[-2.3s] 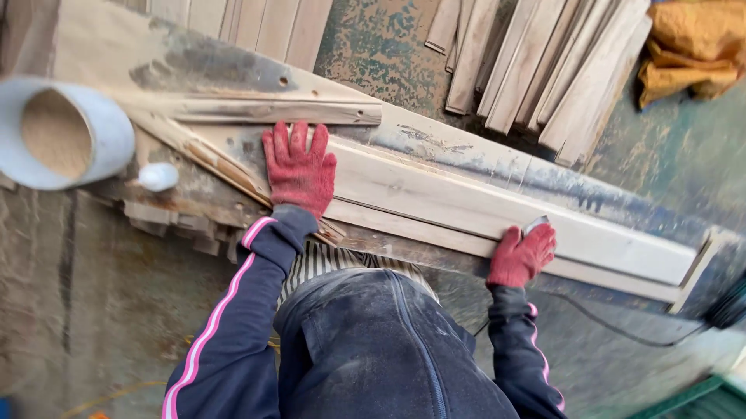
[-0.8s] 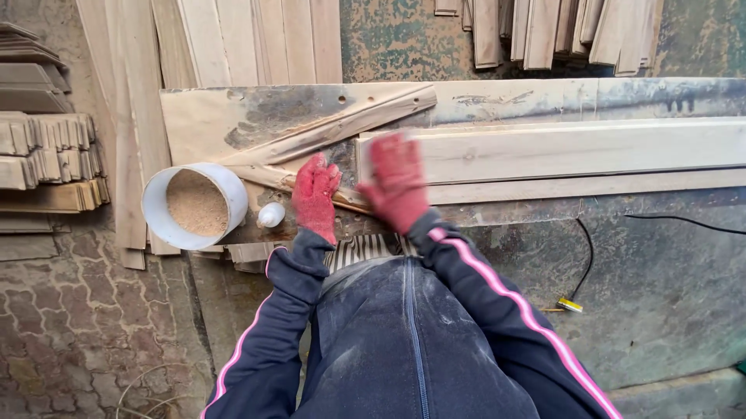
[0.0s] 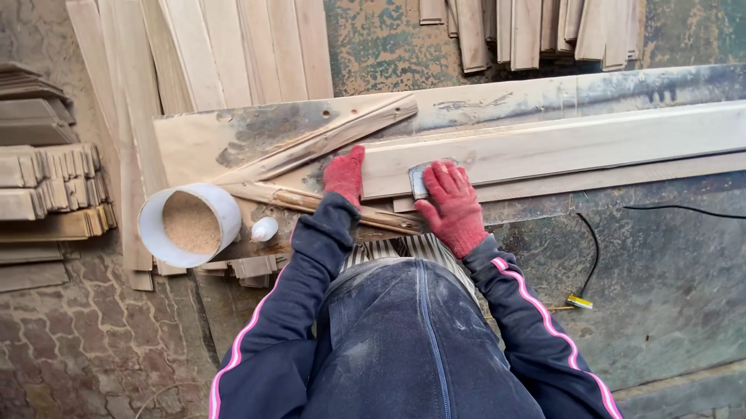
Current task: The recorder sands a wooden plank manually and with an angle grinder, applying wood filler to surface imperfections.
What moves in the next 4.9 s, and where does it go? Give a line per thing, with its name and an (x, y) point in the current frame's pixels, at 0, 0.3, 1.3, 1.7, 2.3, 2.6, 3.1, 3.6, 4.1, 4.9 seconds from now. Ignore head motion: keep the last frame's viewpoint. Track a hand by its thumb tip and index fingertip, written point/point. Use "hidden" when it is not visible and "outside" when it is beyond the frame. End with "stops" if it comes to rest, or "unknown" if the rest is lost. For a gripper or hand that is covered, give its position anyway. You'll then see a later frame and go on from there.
long pale wooden plank: (580, 143) (598, 155) (619, 142) (621, 144) (618, 146) (612, 150) (610, 144) (593, 158) (582, 167) (622, 148)
small grey sandpaper piece: (424, 180) (481, 181) (386, 190) (410, 224) (381, 215) (513, 201) (499, 184) (612, 169) (611, 177) (568, 166)
left hand: (363, 145)/(356, 163) (363, 134)/(397, 145) (358, 128)/(393, 104) (364, 129)/(394, 107) (375, 136)/(401, 113) (376, 134)/(405, 113) (358, 139)/(395, 118) (420, 164)/(410, 123) (368, 185)/(344, 182) (305, 195)/(304, 194)
right hand: (412, 206)/(425, 170) (458, 209)/(478, 163) (369, 237)/(403, 166) (385, 272)/(418, 199) (369, 258)/(390, 188) (475, 240)/(514, 184) (468, 208)/(505, 160) (606, 175)/(618, 156) (595, 184)/(621, 169) (554, 186)/(569, 154)

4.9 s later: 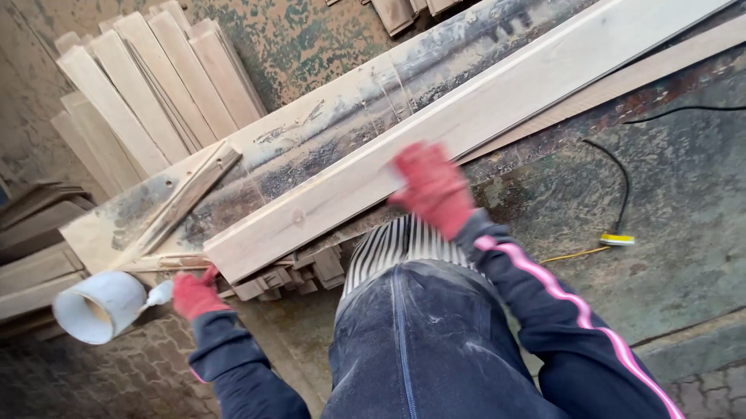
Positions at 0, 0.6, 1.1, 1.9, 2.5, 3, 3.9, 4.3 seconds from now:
long pale wooden plank: (460, 126) (428, 121) (450, 118) (409, 151) (398, 153) (401, 157) (445, 117) (427, 118)
small grey sandpaper piece: (402, 170) (383, 179) (380, 174) (420, 145) (407, 155) (396, 164) (345, 149) (360, 149)
left hand: (182, 273)/(184, 271) (293, 201)/(275, 182) (296, 178)/(285, 165) (293, 174)/(278, 173) (290, 182)/(274, 179) (290, 183)/(274, 180) (292, 169)/(280, 164) (280, 176)/(258, 163)
right hand: (392, 198)/(398, 156) (375, 198)/(380, 163) (379, 202)/(370, 166) (432, 180)/(406, 150) (394, 197)/(370, 169) (406, 199)/(387, 167) (347, 190)/(345, 143) (415, 137)/(430, 95)

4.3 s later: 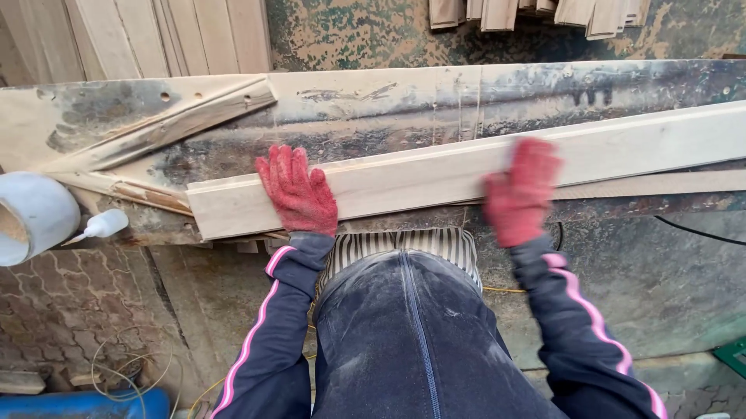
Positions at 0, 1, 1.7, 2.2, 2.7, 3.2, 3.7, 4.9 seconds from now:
long pale wooden plank: (495, 164) (478, 167) (474, 169) (504, 163) (509, 153) (510, 155) (503, 162) (556, 180)
small grey sandpaper piece: (427, 172) (461, 195) (406, 207) (635, 147) (669, 155) (706, 163) (729, 176) outside
left hand: (322, 171)/(301, 147) (298, 180)/(281, 154) (286, 185)/(280, 157) (345, 180)/(309, 149) (498, 137)/(477, 109) (498, 137)/(476, 111) (492, 143)/(470, 115) (602, 218)/(595, 185)
right hand: (477, 180)/(512, 144) (438, 220)/(448, 181) (398, 237)/(398, 194) (582, 168)/(614, 132) (577, 174)/(589, 131) (611, 186)/(623, 146) (602, 201)/(608, 159) (617, 244)/(635, 214)

